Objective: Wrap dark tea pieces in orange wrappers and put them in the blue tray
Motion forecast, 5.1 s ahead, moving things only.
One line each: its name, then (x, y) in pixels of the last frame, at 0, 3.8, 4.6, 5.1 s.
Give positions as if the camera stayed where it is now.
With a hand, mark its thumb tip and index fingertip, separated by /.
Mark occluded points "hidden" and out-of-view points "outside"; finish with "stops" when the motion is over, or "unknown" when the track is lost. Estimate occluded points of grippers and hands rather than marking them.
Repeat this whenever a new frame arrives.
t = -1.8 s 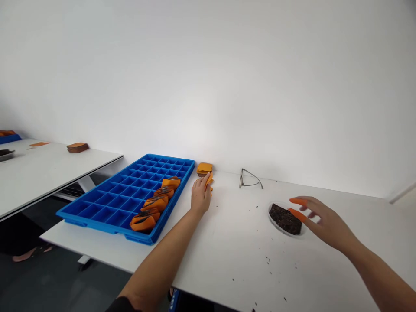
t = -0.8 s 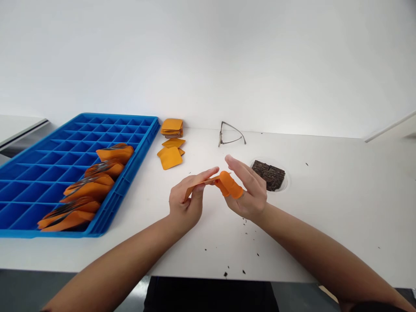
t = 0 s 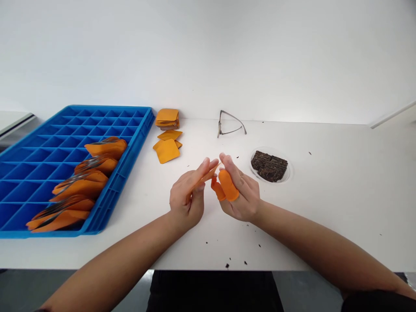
left hand: (200, 184)/(206, 161) (209, 174)/(215, 165) (203, 181)/(211, 164) (204, 181)/(213, 164)
right hand: (220, 183)/(215, 174) (218, 177)/(201, 165) (229, 181)/(210, 179) (223, 176)/(218, 182)

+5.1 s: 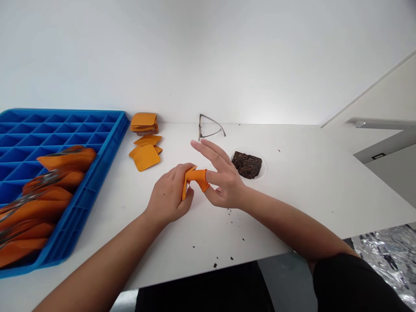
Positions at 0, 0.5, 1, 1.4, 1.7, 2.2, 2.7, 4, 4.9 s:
orange tea wrapper pouch: (187, 182) (184, 181) (190, 186) (188, 183) (190, 185) (195, 185) (195, 180) (198, 181) (190, 175)
left hand: (186, 186)/(195, 168) (186, 182)/(193, 169) (190, 188)/(197, 174) (190, 186)/(196, 176) (192, 190)/(198, 183) (202, 186)/(204, 174) (201, 184)/(203, 165) (203, 186)/(205, 173) (189, 179)/(199, 164)
right hand: (205, 179)/(200, 186) (205, 176)/(191, 182) (201, 184)/(195, 187) (199, 183)/(192, 187) (205, 184)/(190, 188) (204, 180)/(197, 187) (204, 177)/(199, 187) (212, 181)/(198, 186) (220, 174)/(193, 182)

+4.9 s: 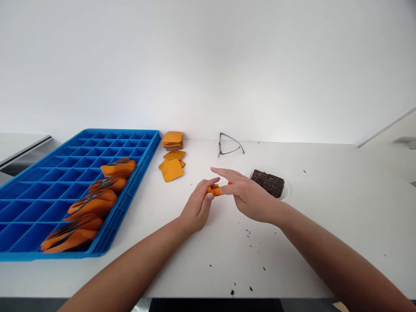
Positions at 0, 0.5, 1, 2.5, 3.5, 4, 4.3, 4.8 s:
orange tea wrapper pouch: (211, 189) (218, 201) stops
left hand: (211, 193)/(220, 179) (224, 206)/(225, 191) (234, 218)/(228, 189) (227, 208)/(227, 187) stops
right hand: (240, 191)/(213, 196) (235, 199)/(224, 208) (227, 203)/(218, 211) (234, 195)/(216, 202) (235, 196)/(218, 203) (234, 197)/(222, 202) (238, 195)/(218, 203) (235, 197)/(215, 201)

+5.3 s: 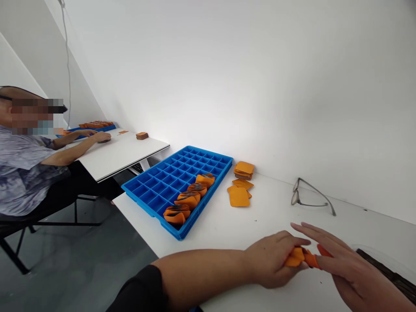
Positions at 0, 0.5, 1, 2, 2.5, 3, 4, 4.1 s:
orange tea wrapper pouch: (296, 257) (298, 261) (294, 255) (296, 260) (293, 254) (294, 255) (292, 241) (287, 240)
left hand: (311, 272)/(309, 243) (315, 278)/(311, 251) (308, 269)/(305, 245) (313, 276)/(311, 249) (307, 265)/(309, 245) (307, 266)/(307, 245) (296, 249)/(306, 232) (295, 252)/(306, 231)
right hand: (334, 264)/(299, 261) (322, 267)/(289, 257) (317, 266)/(287, 253) (322, 266)/(290, 260) (326, 260)/(296, 256) (323, 267)/(292, 259) (406, 273)/(364, 252) unknown

